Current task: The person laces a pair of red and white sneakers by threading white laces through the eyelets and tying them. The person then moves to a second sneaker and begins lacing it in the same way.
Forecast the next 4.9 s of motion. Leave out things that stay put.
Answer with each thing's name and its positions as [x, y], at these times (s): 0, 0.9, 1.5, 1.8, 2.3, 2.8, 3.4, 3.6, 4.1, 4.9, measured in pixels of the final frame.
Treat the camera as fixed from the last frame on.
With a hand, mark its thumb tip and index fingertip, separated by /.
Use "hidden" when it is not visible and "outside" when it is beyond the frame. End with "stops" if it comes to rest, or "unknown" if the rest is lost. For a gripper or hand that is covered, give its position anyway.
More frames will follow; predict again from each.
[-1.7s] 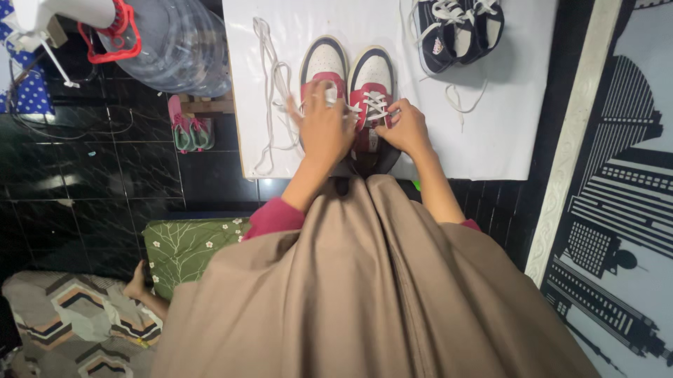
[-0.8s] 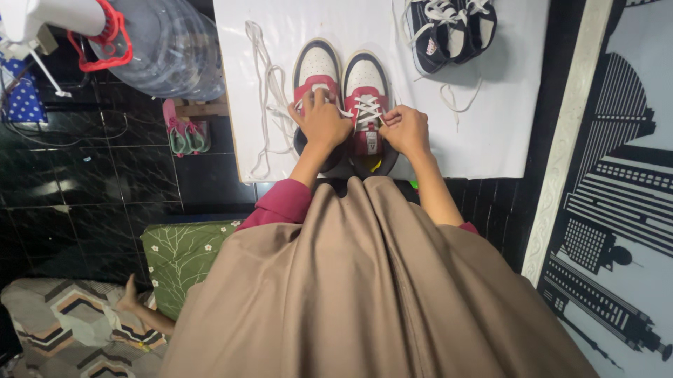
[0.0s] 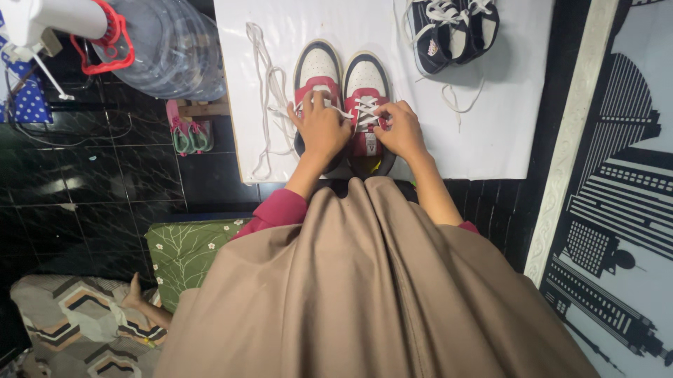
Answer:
white shoelace: [365, 111] [369, 111] [368, 109] [367, 111] [344, 110] [335, 104] [353, 96] [351, 95] [361, 103] [353, 100]
left hand: [343, 124]/[339, 124] [355, 123]/[345, 120] [347, 123]/[346, 121] [342, 122]/[337, 119] [352, 123]/[340, 113] [341, 115]/[335, 117] [314, 81]/[313, 80] [288, 80]/[285, 79] [351, 108]/[346, 82] [288, 108]/[289, 98]
right hand: [377, 130]/[378, 114] [397, 114]/[393, 111] [384, 112]/[386, 109] [381, 131]/[383, 109] [353, 108]/[353, 106] [343, 108]/[346, 107] [391, 74]/[386, 65] [424, 74]/[424, 66] [379, 88]/[378, 81] [416, 75]/[424, 62]

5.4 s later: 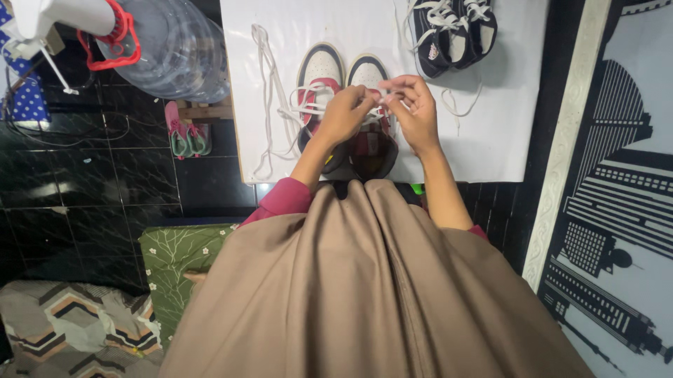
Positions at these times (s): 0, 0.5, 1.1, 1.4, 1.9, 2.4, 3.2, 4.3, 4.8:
white shoelace: [363, 108] [372, 112] [373, 114] [373, 113] [374, 115] [382, 122] [381, 119] stops
left hand: [375, 98]/[366, 105] [371, 123]/[361, 119] [374, 124]/[362, 122] [374, 125]/[364, 123] [374, 123]/[363, 123] [392, 134]/[382, 118] [388, 136]/[380, 120] [379, 135]/[361, 92] [382, 135]/[346, 78]
right hand: [391, 99]/[395, 86] [387, 127]/[389, 124] [390, 128]/[392, 124] [387, 128]/[390, 125] [402, 129]/[401, 127] [428, 132]/[424, 132] [399, 124]/[401, 126] [432, 138]/[437, 137] [384, 125]/[389, 130]

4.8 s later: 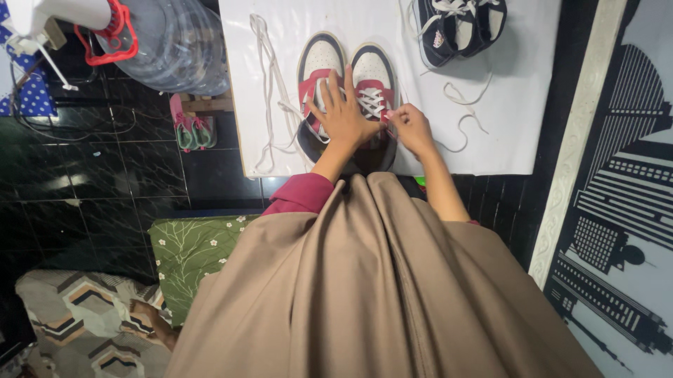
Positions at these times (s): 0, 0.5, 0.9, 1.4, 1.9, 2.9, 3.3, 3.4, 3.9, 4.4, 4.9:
left hand: [384, 125]/[346, 66] [386, 126]/[348, 67] [356, 125]/[356, 82] [354, 124]/[348, 79] [360, 115]/[353, 84] [367, 91]/[377, 104] [384, 94]/[393, 96] [374, 102]/[371, 91] [362, 107]/[366, 125] [362, 104]/[361, 111] [350, 126]/[348, 125]
right hand: [388, 114]/[393, 120] [422, 134]/[429, 131] [392, 117]/[393, 126] [408, 120]/[403, 124] [415, 110]/[411, 124] [434, 97]/[447, 90] [403, 104]/[390, 98] [413, 112]/[408, 113] [431, 118]/[426, 106] [385, 119]/[386, 111] [370, 121]/[372, 117]

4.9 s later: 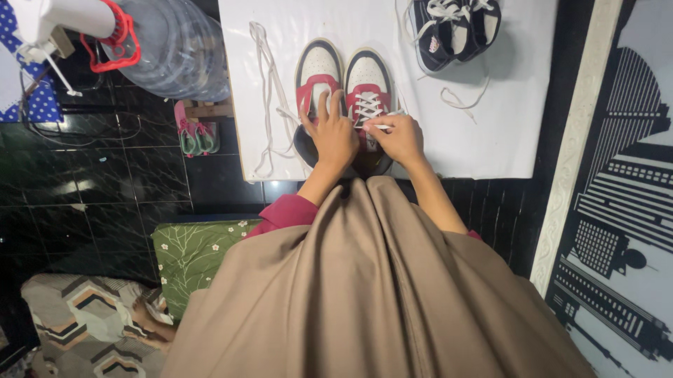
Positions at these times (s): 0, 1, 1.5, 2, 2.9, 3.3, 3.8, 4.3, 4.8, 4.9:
white shoelace: [368, 109] [367, 109] [366, 109] [366, 105] [365, 106] [368, 105] [363, 109] [348, 117] [371, 109] [371, 107]
left hand: [347, 131]/[345, 130] [347, 129]/[345, 128] [349, 124]/[346, 121] [340, 118]/[336, 120] [347, 123]/[343, 119] [346, 121]/[347, 118] [349, 127]/[345, 128] [270, 135]/[264, 136] [352, 127]/[348, 124] [354, 127]/[348, 124]
right hand: [367, 126]/[369, 122] [361, 130]/[364, 130] [359, 132]/[361, 131] [360, 125]/[367, 131] [354, 118]/[366, 123] [354, 128]/[364, 124] [355, 133]/[366, 130] [366, 127]/[372, 124] [391, 138]/[397, 110] [393, 136]/[399, 111]

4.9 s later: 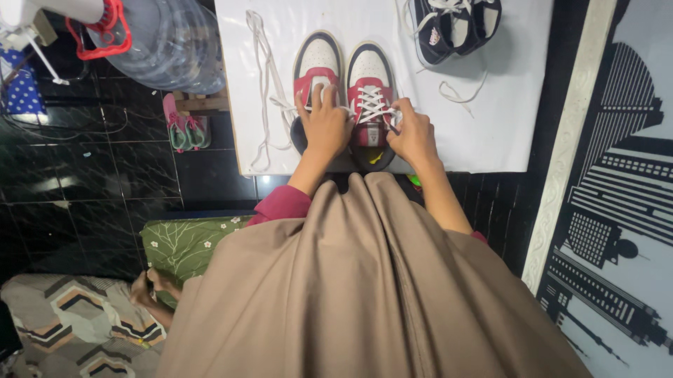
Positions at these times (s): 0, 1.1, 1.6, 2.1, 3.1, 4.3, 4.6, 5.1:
white shoelace: [369, 104] [372, 104] [367, 111] [370, 107] [366, 108] [336, 94] [360, 95] [352, 95]
left hand: [351, 124]/[345, 121] [354, 121]/[349, 118] [315, 129]/[304, 132] [353, 120]/[350, 119] [342, 124]/[336, 125] [361, 108]/[354, 96] [327, 83]/[326, 79] [267, 66]/[269, 61]
right hand: [391, 134]/[397, 108] [388, 127]/[392, 104] [392, 124]/[393, 109] [387, 122]/[392, 105] [386, 119]/[385, 113] [344, 88]/[344, 87] [388, 71]/[390, 68] [437, 80]/[439, 77]

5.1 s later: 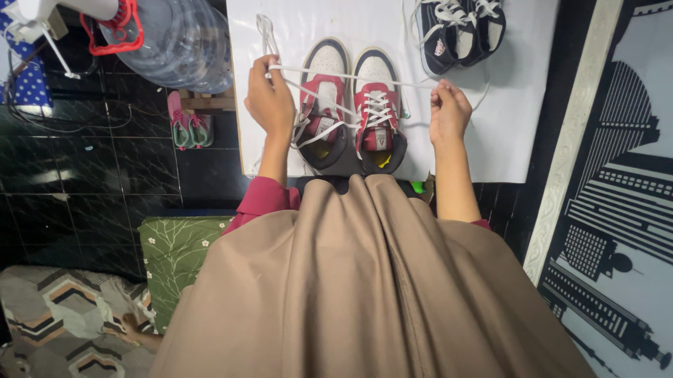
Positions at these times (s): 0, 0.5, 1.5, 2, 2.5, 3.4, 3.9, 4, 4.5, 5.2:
white shoelace: [355, 97] [370, 104] stops
left hand: [273, 65]/[276, 60] [382, 86]/[375, 88] [373, 130]/[373, 123] [385, 126]/[374, 122] [389, 124]/[376, 124] [384, 119]/[380, 117] [388, 124]/[393, 119] stops
right hand: [439, 85]/[441, 82] [386, 95]/[384, 83] [401, 122]/[401, 114] [399, 123]/[403, 115] [398, 124]/[402, 117] [407, 125]/[408, 122] [447, 129]/[448, 127] [465, 133]/[465, 132] [397, 123]/[397, 122] [405, 122]/[401, 123]

